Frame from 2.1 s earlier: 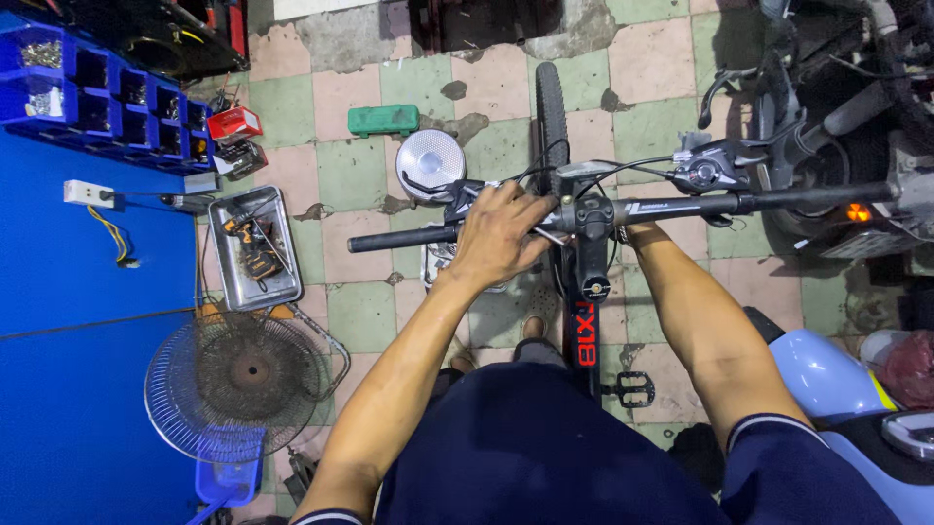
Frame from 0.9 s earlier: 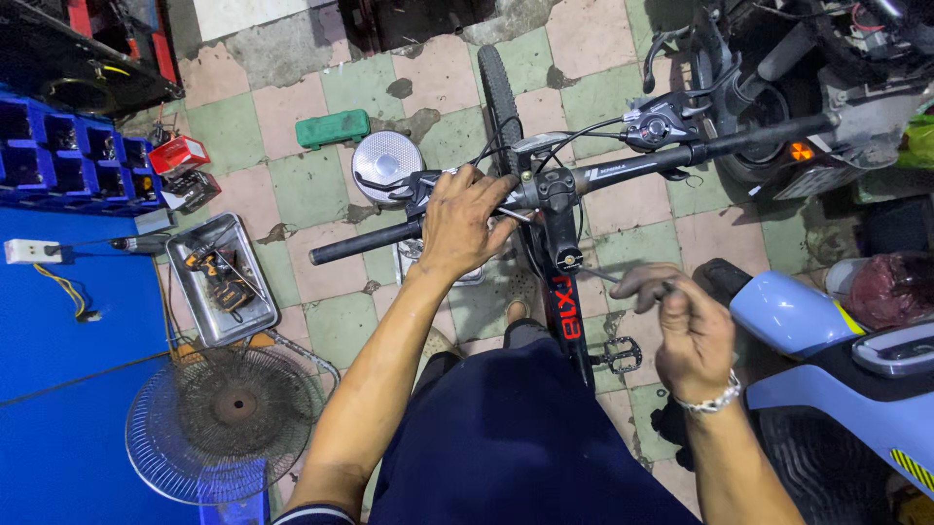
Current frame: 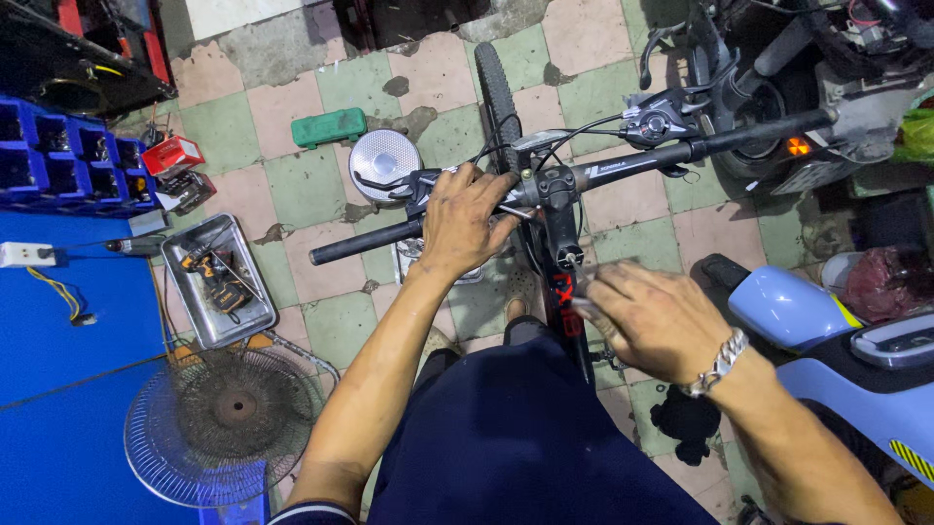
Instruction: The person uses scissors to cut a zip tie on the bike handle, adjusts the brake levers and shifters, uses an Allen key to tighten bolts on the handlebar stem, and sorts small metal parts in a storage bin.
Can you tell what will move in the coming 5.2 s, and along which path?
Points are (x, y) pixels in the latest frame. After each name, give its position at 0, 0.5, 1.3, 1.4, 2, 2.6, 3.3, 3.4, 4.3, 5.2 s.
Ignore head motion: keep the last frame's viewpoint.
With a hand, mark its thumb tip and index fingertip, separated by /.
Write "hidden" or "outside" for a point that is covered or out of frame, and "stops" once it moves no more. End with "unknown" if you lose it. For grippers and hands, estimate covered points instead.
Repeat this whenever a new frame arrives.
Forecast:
long silver Allen key: (512, 211) (512, 210) (512, 207) (511, 208) (507, 211) (507, 260) (496, 275) (495, 275) (496, 276) (483, 281)
silver Allen key: (578, 296) (584, 294) (592, 290) (590, 290) (685, 310) (586, 289) (539, 315) (537, 317) (534, 320) (529, 318)
left hand: (515, 225)/(513, 175) (513, 221)/(509, 175) (514, 219)/(509, 172) (515, 219)/(511, 173) (513, 223)/(508, 171) (512, 269)/(506, 261) (457, 273)/(475, 275) (454, 272)/(473, 273) (462, 290)/(470, 276) (451, 312)/(455, 288)
right hand: (592, 319)/(589, 294) (597, 273)/(595, 218) (626, 306)/(608, 271) (628, 310)/(609, 276) (692, 302)/(657, 300) (569, 292)/(569, 290) (536, 272)/(526, 274) (537, 272)/(530, 272) (538, 266)/(528, 268) (530, 268)/(524, 279)

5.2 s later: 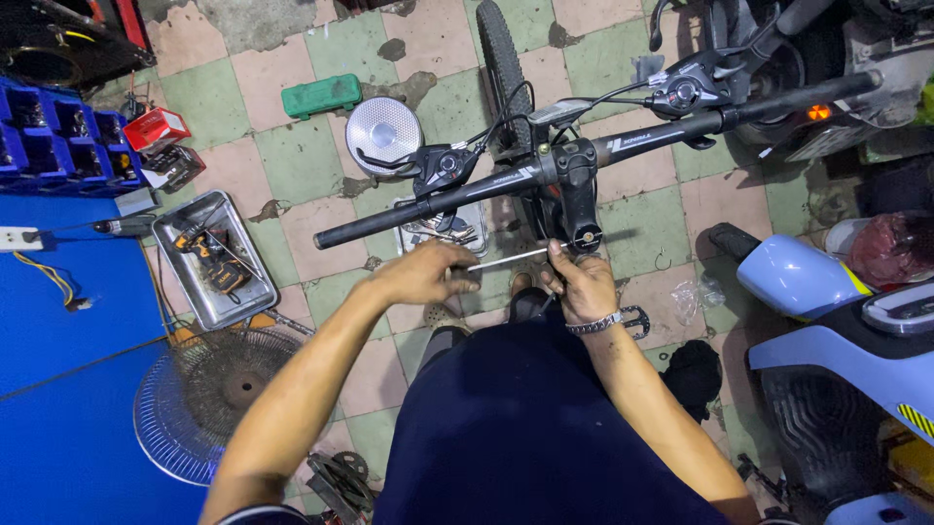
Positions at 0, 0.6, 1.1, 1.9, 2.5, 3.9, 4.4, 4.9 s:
long silver Allen key: (506, 260) (512, 258) (507, 257) (503, 253) (481, 263) (543, 255) (538, 256) (554, 245)
silver Allen key: (555, 296) (544, 302) (544, 299) (547, 304) (550, 308) (571, 226) (569, 244) (619, 228)
left hand: (475, 292)/(478, 266) (464, 276)/(464, 265) (470, 251)/(475, 275) (465, 248)/(460, 267) (469, 245)/(482, 262) (546, 262)/(545, 242) (542, 260)/(543, 241) (547, 239)/(539, 254)
right hand: (555, 245)/(549, 256) (554, 243)/(541, 250) (555, 244)/(542, 249) (542, 249)/(532, 251) (526, 295)/(525, 282) (555, 229)/(570, 218) (552, 244)/(561, 231) (588, 217)/(593, 207)

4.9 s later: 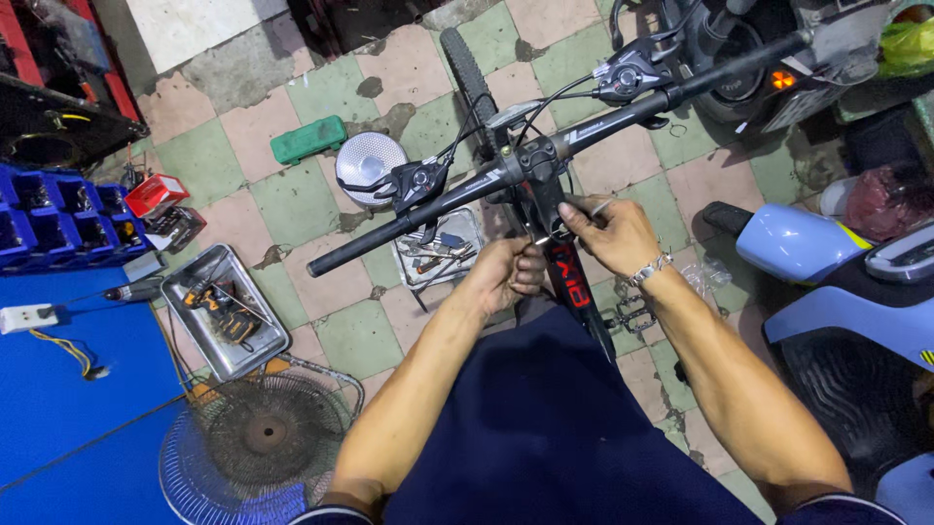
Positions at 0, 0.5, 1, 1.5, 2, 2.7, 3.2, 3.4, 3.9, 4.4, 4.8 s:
black TX18 mountain bike: (549, 197) (547, 192) (540, 181) (547, 179) (543, 178) (537, 195) (537, 205) (554, 198) (563, 192) (576, 187) (583, 181)
long silver Allen key: (540, 241) (536, 225) (540, 277) (538, 273) (529, 249) (354, 218) (361, 265) (362, 186) (372, 179) (381, 178) (383, 179)
silver Allen key: (595, 211) (577, 188) (561, 167) (565, 165) (608, 160) (678, 151) (748, 97) (776, 76) (846, 21) (758, 61) hidden
left hand: (532, 236)/(527, 251) (543, 240)/(538, 249) (536, 251)/(528, 250) (537, 257)/(523, 232) (533, 250)/(521, 235) (352, 199)/(344, 203) (365, 244)/(355, 242) (366, 160)/(359, 135) (383, 148)/(374, 132) (390, 145)/(383, 131) (389, 148)/(381, 136)
right hand: (563, 205)/(568, 196) (526, 203)/(556, 194) (511, 183)/(529, 190) (513, 177)/(531, 185) (513, 177)/(531, 184) (659, 117)/(660, 120) (654, 5)/outside (719, 72)/(716, 38) (739, 72)/(755, 69) (753, 58)/(767, 57) (759, 47)/(773, 47)

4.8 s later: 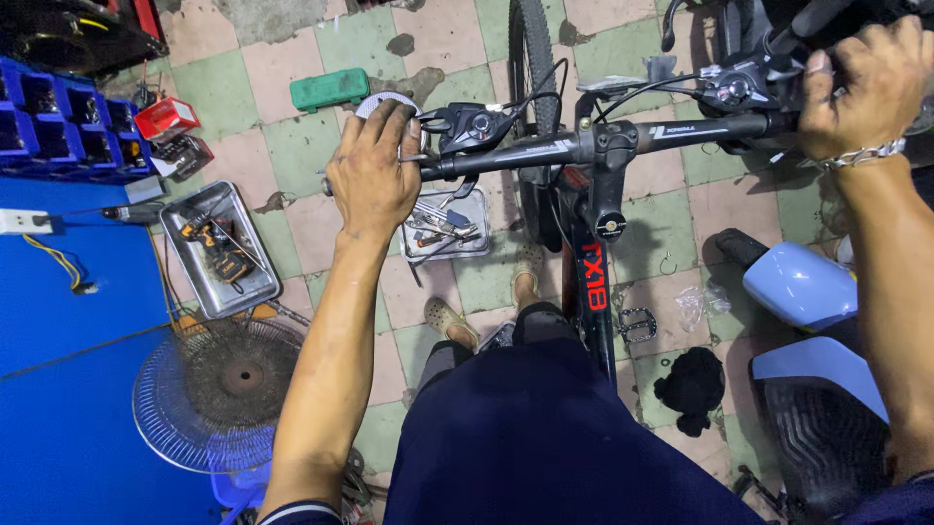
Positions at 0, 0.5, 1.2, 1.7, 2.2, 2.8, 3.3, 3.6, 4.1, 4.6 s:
black TX18 mountain bike: (609, 194) (611, 196) (615, 198) (618, 201) (621, 199) stops
long silver Allen key: (401, 159) (403, 163) (407, 166) (407, 167) (408, 168) (410, 170) (409, 167) (409, 172) stops
silver Allen key: hidden hidden (852, 90) (858, 96) (861, 92) (864, 94) (867, 93) (864, 93) (867, 90) (789, 136)
right hand: (826, 86)/(840, 89) (829, 82)/(842, 89) (838, 90)/(848, 95) (846, 96)/(852, 101) (848, 91)/(852, 87) (847, 91)/(852, 92) (852, 89)/(856, 94) (849, 90)/(852, 93) (850, 88)/(853, 91) (857, 86)/(856, 85)

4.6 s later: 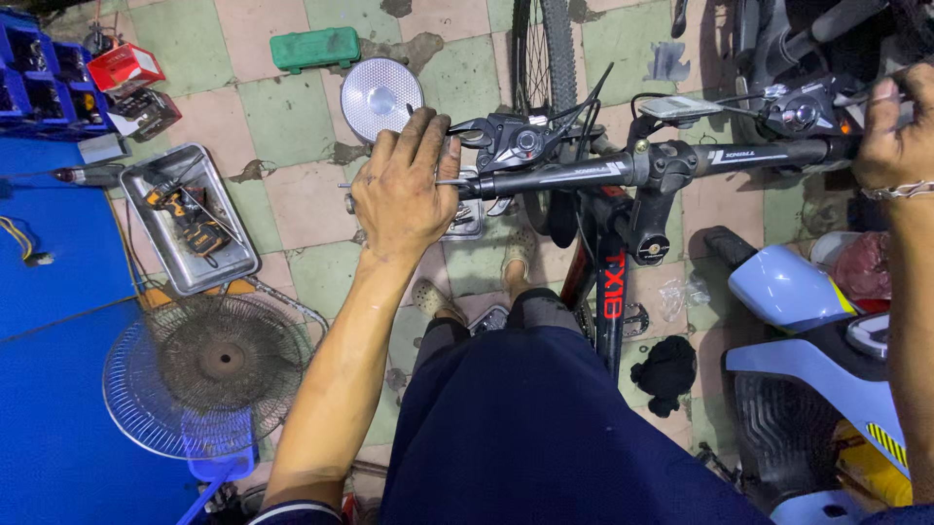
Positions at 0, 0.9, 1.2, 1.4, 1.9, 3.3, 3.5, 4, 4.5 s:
black TX18 mountain bike: (652, 214) (642, 213) (642, 212) (643, 211) (626, 215) (615, 219) (611, 210) (637, 207) (638, 203)
long silver Allen key: (438, 182) (429, 171) (426, 174) (430, 172) (410, 194) (403, 175) (399, 174) (422, 166) (427, 170)
silver Allen key: (824, 157) (663, 250) (658, 244) (747, 217) (653, 255) (841, 128) (839, 116) (875, 98) (876, 83)
left hand: (454, 142)/(441, 115) (445, 137)/(426, 150) (442, 137)/(424, 151) (444, 137)/(425, 150) (422, 160)/(407, 180) (417, 144)/(406, 114) (410, 141)/(396, 124) (430, 133)/(414, 126) (433, 136)/(416, 129)
right hand: (889, 106)/(887, 104) (666, 261)/(673, 256) (666, 262)/(661, 245) (678, 259)/(657, 244) (657, 268)/(670, 252) (851, 114)/(850, 75) (836, 94)/(834, 80) (875, 91)/(876, 102) (876, 82)/(875, 82)

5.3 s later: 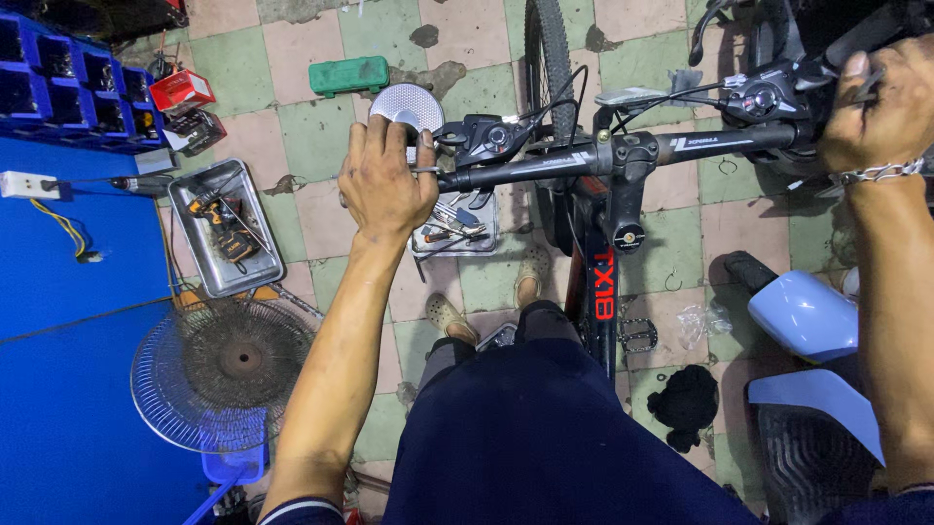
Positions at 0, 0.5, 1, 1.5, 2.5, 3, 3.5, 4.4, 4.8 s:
black TX18 mountain bike: (626, 204) (625, 204) (612, 208) (621, 213) (487, 235) (445, 238) (388, 244) hidden hidden
long silver Allen key: (417, 169) (415, 169) (410, 236) (421, 140) (322, 206) hidden hidden (125, 123) (185, 112)
silver Allen key: (867, 85) (860, 85) (861, 107) (861, 132) (558, 177) (413, 199) (276, 157) (164, 122) (196, 90)
left hand: (425, 138)/(406, 133) (423, 135)/(404, 133) (413, 187)/(398, 192) (436, 111)/(418, 123) (324, 191)/(316, 189) (357, 272)/(358, 261) (308, 300)/(319, 289) (121, 120)/(137, 119) (182, 104)/(190, 108)
right hand: (865, 85)/(860, 97) (859, 88)/(852, 91) (822, 39)/(827, 35) (865, 119)/(863, 95) (671, 98)/(677, 88) (380, 208)/(379, 212) (301, 216)/(307, 223) (153, 127)/(163, 135) (193, 93)/(207, 84)

